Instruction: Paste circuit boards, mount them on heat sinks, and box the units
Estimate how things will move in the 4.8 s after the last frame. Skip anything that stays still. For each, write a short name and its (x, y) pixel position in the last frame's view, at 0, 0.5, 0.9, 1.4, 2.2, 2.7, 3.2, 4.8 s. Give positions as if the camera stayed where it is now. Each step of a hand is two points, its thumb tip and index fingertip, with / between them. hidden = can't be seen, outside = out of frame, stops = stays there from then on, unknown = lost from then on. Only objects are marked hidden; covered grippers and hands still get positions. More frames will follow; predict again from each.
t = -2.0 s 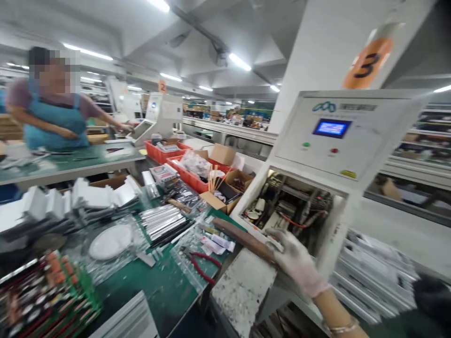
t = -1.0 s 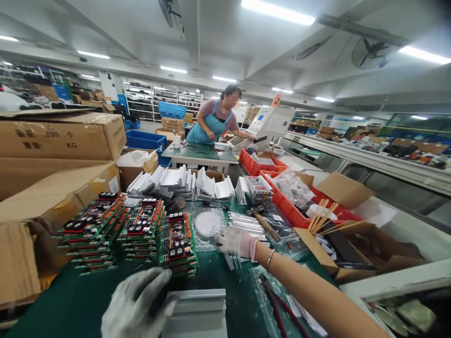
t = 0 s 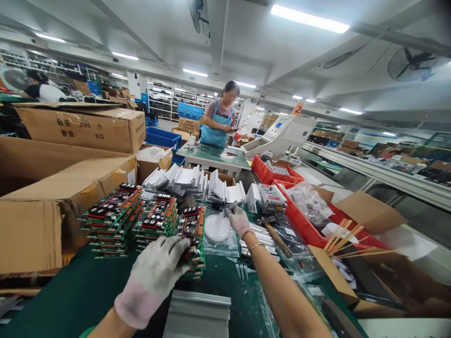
green circuit board: (191, 230) (172, 226) (185, 240) (188, 251) (185, 257) (185, 264) (175, 269) (206, 323)
metal paste scraper: (227, 212) (231, 216) (221, 270) (226, 264) (201, 312) (227, 276) (207, 298) (232, 267)
left hand: (181, 255)/(187, 243) (169, 256)/(161, 245) (181, 273)/(177, 257) (177, 286)/(176, 272) (174, 291)/(172, 278) (174, 295)/(173, 287) (160, 296)/(159, 292) (149, 301)/(153, 278)
right hand: (224, 207)/(225, 207) (236, 207)/(230, 215) (230, 278)/(223, 272) (236, 267)/(230, 265) outside/(216, 337) (244, 294)/(236, 287) (226, 336)/(216, 318) (248, 328)/(229, 284)

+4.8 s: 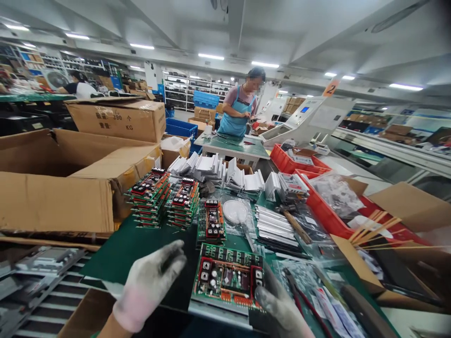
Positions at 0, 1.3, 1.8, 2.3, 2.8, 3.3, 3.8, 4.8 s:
green circuit board: (230, 277) hidden (163, 285) (162, 282) (164, 284) (166, 284) (166, 284) hidden
aluminium heat sink: (222, 308) (222, 308) (222, 308) (222, 308) (222, 308) (222, 308) (223, 284) (227, 288)
thin metal strip: hidden (275, 235) (283, 269) (296, 327) (275, 326) (268, 331) (263, 330) (258, 334)
right hand: (266, 284)/(249, 252) (272, 234)/(277, 232) unknown

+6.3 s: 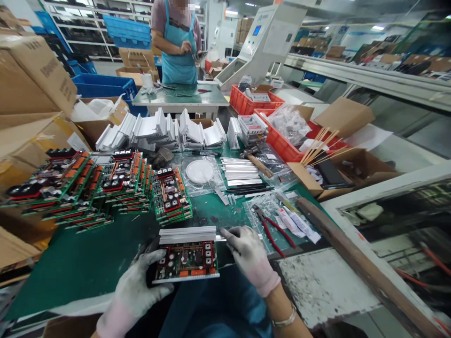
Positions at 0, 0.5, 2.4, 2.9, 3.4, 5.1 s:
green circuit board: (186, 260) (187, 261) (179, 279) (179, 279) (157, 276) hidden
aluminium heat sink: (188, 251) (188, 250) (186, 257) (186, 257) (181, 247) (193, 241)
grey plastic cover: hidden hidden hidden hidden (199, 270) (190, 264)

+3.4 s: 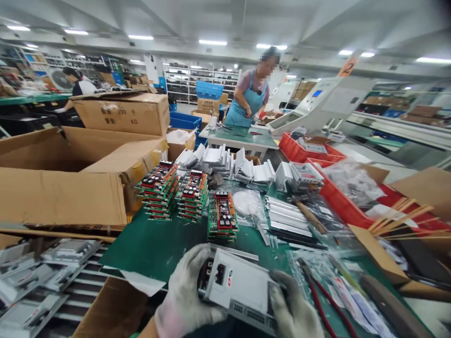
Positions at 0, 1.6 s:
grey plastic cover: (241, 289) (232, 280)
left hand: (225, 310)/(212, 256) (212, 295)/(216, 256)
right hand: (272, 279)/(266, 275) (253, 309)/(248, 287)

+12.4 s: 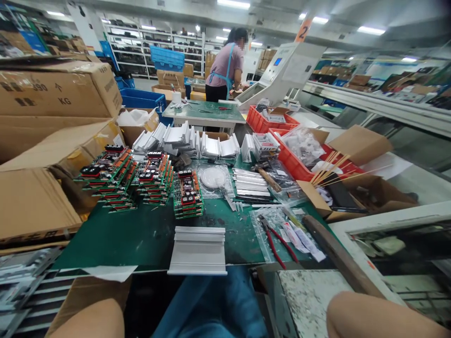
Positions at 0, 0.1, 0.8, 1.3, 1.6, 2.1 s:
thin metal strip: hidden hidden hidden (251, 192) (245, 206) (249, 265)

